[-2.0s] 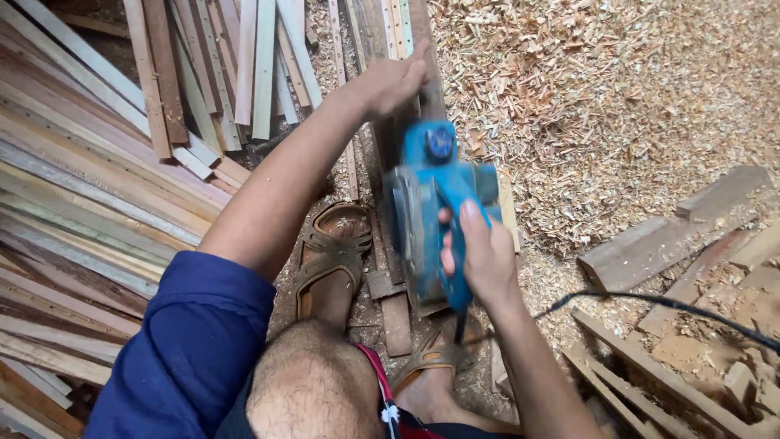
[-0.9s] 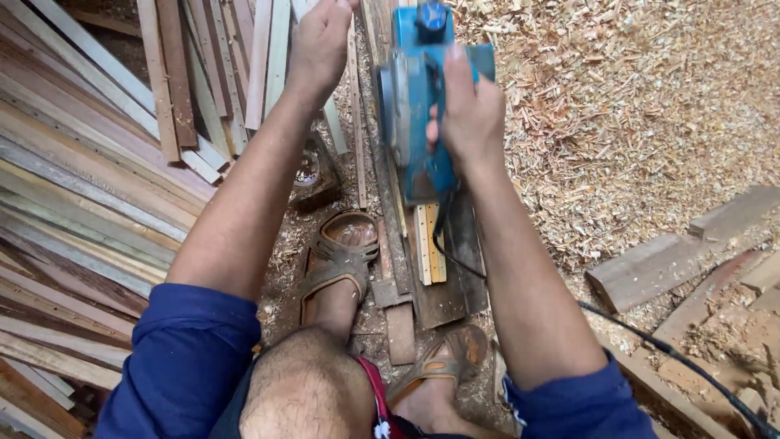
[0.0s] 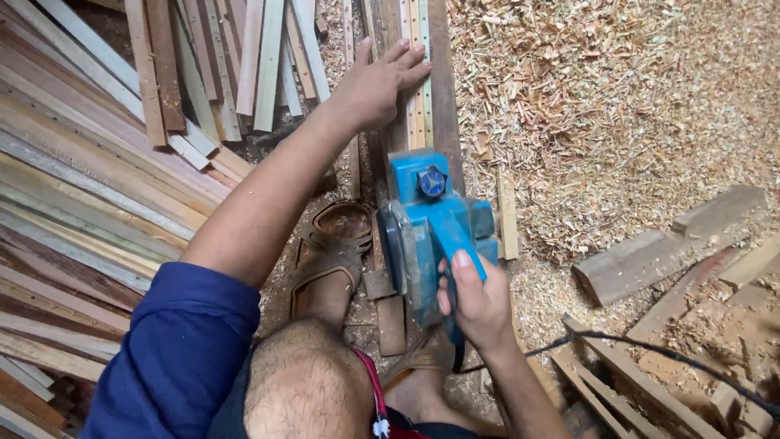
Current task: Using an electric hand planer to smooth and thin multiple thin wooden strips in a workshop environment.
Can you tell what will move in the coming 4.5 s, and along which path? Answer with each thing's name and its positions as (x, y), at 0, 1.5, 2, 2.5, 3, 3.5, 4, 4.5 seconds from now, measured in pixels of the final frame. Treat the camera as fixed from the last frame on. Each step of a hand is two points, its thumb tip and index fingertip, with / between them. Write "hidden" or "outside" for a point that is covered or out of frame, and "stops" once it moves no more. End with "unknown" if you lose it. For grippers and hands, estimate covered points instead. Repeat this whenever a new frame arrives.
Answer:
blue electric hand planer: (439, 241) (511, 277) (522, 276) (530, 289) (471, 300) (450, 249) (415, 108) outside
bundle of three drilled wooden strips: (418, 104) (422, 124) (426, 122) (427, 136) (420, 115) (415, 115) (415, 229) (415, 229)
left hand: (379, 91)/(430, 65) (463, 121)/(450, 76) (475, 140)/(454, 105) (468, 185)/(440, 160) (435, 68)/(424, 41) (431, 47)/(429, 32) outside (319, 88)/(325, 62)
right hand: (459, 257)/(440, 275) (571, 265)/(528, 266) (584, 261)/(540, 264) (586, 279)/(546, 278) (503, 352)/(478, 347) (474, 276)/(455, 291) (437, 70)/(420, 115) outside

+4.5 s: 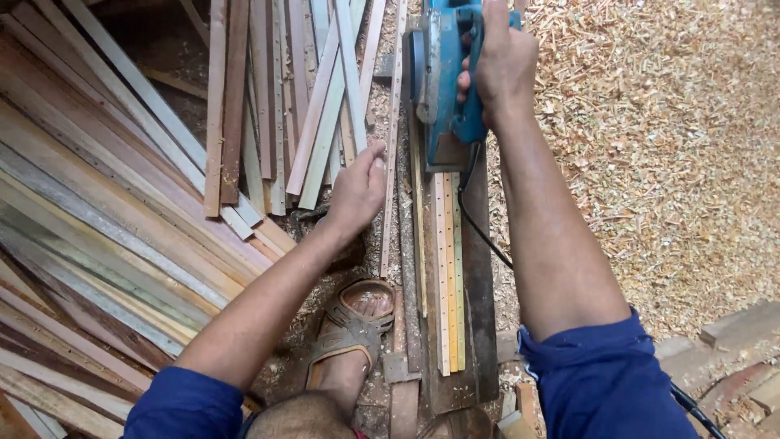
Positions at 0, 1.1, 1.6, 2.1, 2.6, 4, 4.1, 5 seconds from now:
blue electric hand planer: (453, 71) (485, 201) (581, 293) (525, 355) (487, 366) (476, 220) (478, 191) (473, 352)
bundle of three drilled wooden strips: (447, 213) (403, 233) (398, 136) (482, 198) (487, 215) (502, 330) (502, 330) (484, 218)
left hand: (378, 164)/(385, 143) (429, 228)/(400, 199) (438, 169)/(432, 160) (466, 207)/(489, 193) (474, 188)/(489, 183) (394, 161)/(423, 120) (392, 162)/(416, 117) (453, 169)/(479, 152)
right hand: outside/(466, 46) (524, 165)/(500, 190) (667, 290)/(608, 292) (577, 380)/(540, 374) (521, 411)/(501, 416) (512, 210)/(492, 239) (516, 169)/(494, 202) (506, 398)/(486, 408)

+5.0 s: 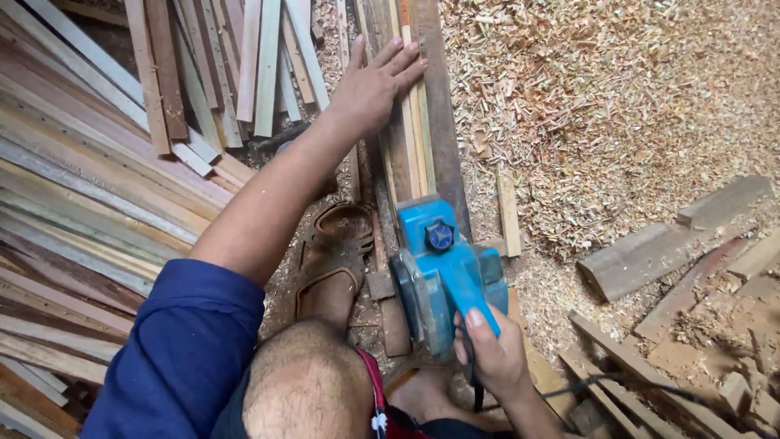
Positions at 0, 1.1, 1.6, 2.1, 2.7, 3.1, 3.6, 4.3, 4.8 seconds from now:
blue electric hand planer: (447, 278) (420, 16) outside (491, 121) (515, 189) (517, 164) stops
bundle of three drilled wooden strips: (413, 116) (354, 68) (354, 68) (354, 68) (350, 150) (70, 113) outside outside outside
pale blue-grey wooden strip: (307, 49) (307, 49) (307, 49) (307, 49) (307, 49) (307, 49) (307, 49) (307, 49) outside
pale green wooden strip: (267, 67) (267, 67) (267, 67) (267, 67) (267, 67) (267, 67) (267, 67) (267, 67) outside
pale pink wooden strip: (249, 59) (249, 59) (249, 59) (249, 59) (249, 59) (249, 59) (249, 59) (249, 59) outside
left hand: (400, 84)/(427, 59) (292, 84)/(313, 23) (287, 78)/(312, 22) (384, 92)/(357, 80) (360, 137)/(358, 119) (151, 141)/(138, 135) outside (188, 52)/(140, 40) (244, 79)/(218, 52)
right hand: (474, 314)/(457, 327) outside outside (575, 24)/(514, 67) (549, 173)/(572, 163) (213, 237)/(222, 190) (84, 258)/(84, 205) (249, 154)/(255, 145) (293, 86)/(310, 89)

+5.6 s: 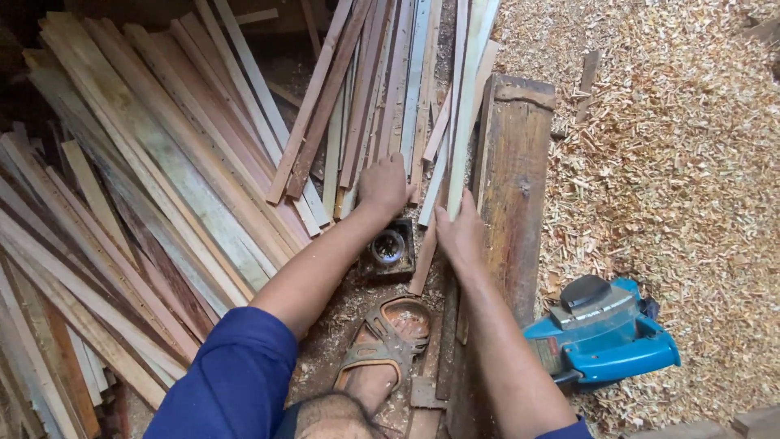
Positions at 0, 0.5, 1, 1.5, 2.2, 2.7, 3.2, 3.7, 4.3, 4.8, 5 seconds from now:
whitish wooden strip with a row of holes: (416, 67) (416, 67) (416, 67) (416, 67) (408, 37) (417, 47) (455, 131) (476, 155) (492, 148) (469, 137) (442, 178)
pink and orange drilled wooden strip: hidden hidden hidden hidden (387, 72) (387, 72) (387, 72) (382, 80) (401, 100) (425, 139) (428, 168)
left hand: (413, 187)/(395, 169) (389, 172)/(382, 166) (398, 168)/(385, 159) (390, 155)/(384, 155) (352, 124)/(345, 125) (356, 129)/(348, 112) (434, 198)/(436, 202) (382, 154)/(366, 153) (383, 150)/(396, 148) (423, 216)/(414, 192) (429, 237)/(423, 220)
right hand: (439, 210)/(464, 190) (422, 256)/(434, 261) (416, 202)/(412, 203) (401, 160)/(409, 152) (412, 142)/(419, 146) (412, 177)/(429, 173) (414, 264)/(429, 250) (456, 279)/(467, 267) (465, 273)/(475, 260) (446, 254)/(460, 239) (427, 259)/(425, 253)

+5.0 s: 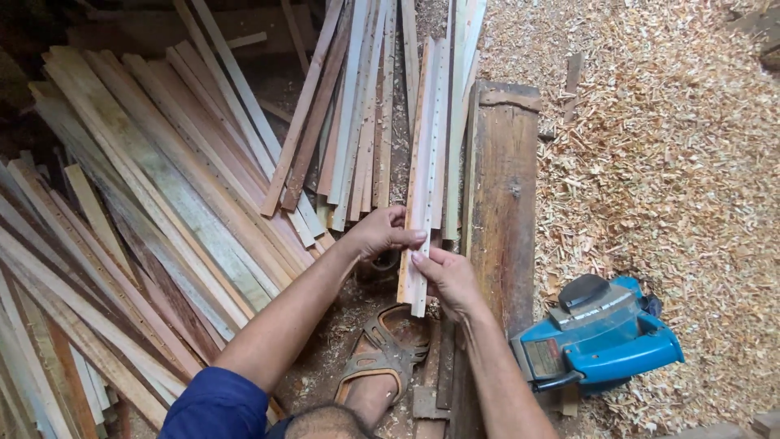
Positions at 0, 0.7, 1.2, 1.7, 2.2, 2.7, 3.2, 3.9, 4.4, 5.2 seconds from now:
whitish wooden strip with a row of holes: (430, 177) (429, 237) (502, 232) (507, 233) (514, 237) (494, 245) (503, 215) (485, 212) (466, 210) (474, 201)
pink and orange drilled wooden strip: (418, 171) (424, 237) (494, 219) (498, 219) (500, 226) (496, 166) (441, 164) (431, 174) (456, 173) (456, 173)
pale green wooden strip: (456, 134) (456, 134) (460, 108) (450, 120) (432, 126) (432, 126) (432, 126) (432, 126) (432, 126) hidden
left hand: (423, 237)/(416, 221) (437, 189)/(420, 171) (454, 206)/(435, 191) (426, 205)/(429, 201) (460, 204)/(443, 191) (460, 216)/(464, 196) (435, 203)/(427, 169) (434, 193)/(430, 166) (342, 162)/(339, 155) (334, 158)/(343, 161)
right hand: (422, 259)/(420, 254) (425, 363)/(412, 346) (460, 317)/(456, 310) (465, 314)/(462, 308) (473, 317)/(458, 305) (451, 318)/(447, 299) (454, 313)/(452, 293) (453, 311)/(455, 291) (460, 297)/(462, 286) (467, 295)/(472, 280)

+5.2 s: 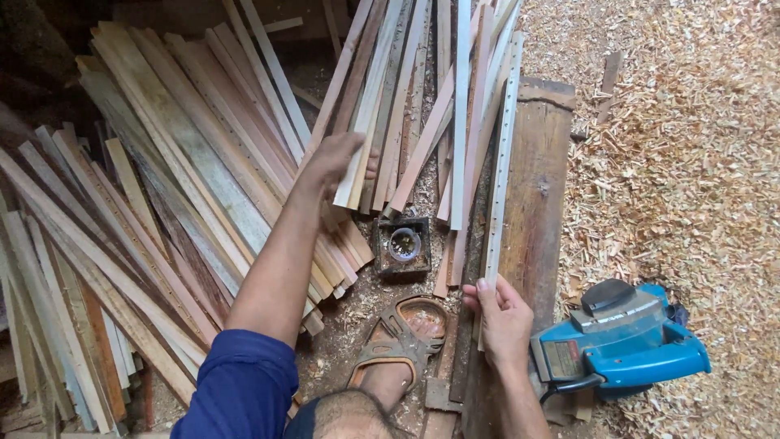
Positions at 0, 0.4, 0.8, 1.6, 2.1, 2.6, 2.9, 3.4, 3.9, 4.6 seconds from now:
whitish wooden strip with a row of holes: (500, 193) (498, 195) (493, 193) (501, 201) (495, 200) (450, 179) (453, 188) (482, 196) (518, 242) (539, 260)
light pinkish-brown wooden strip: (336, 85) (336, 85) (336, 85) (336, 85) (378, 87) (436, 117) stops
dark brown wooden strip: (355, 79) (355, 79) (355, 79) (355, 79) (386, 111) (413, 110) stops
golden-brown wooden strip: (377, 104) (398, 103) (452, 113) stops
pale grey-white wooden strip: (368, 98) (391, 96) (469, 115) stops
left hand: (360, 142)/(368, 147) (387, 150)/(379, 134) (389, 158)/(370, 145) (389, 129)/(393, 127) (385, 161)/(380, 161) (355, 157)/(329, 141) (355, 164)/(347, 156) (399, 133)/(396, 127) (539, 256)/(509, 239) (548, 269)/(545, 226)
right hand: (483, 289)/(489, 275) (479, 289)/(478, 277) (478, 288)/(485, 269) (485, 288)/(479, 277) (474, 288)/(473, 272) (450, 251)/(441, 260) (459, 271)/(449, 277) (475, 286)/(458, 289) (499, 321)/(498, 312) (740, 362)/(681, 345)

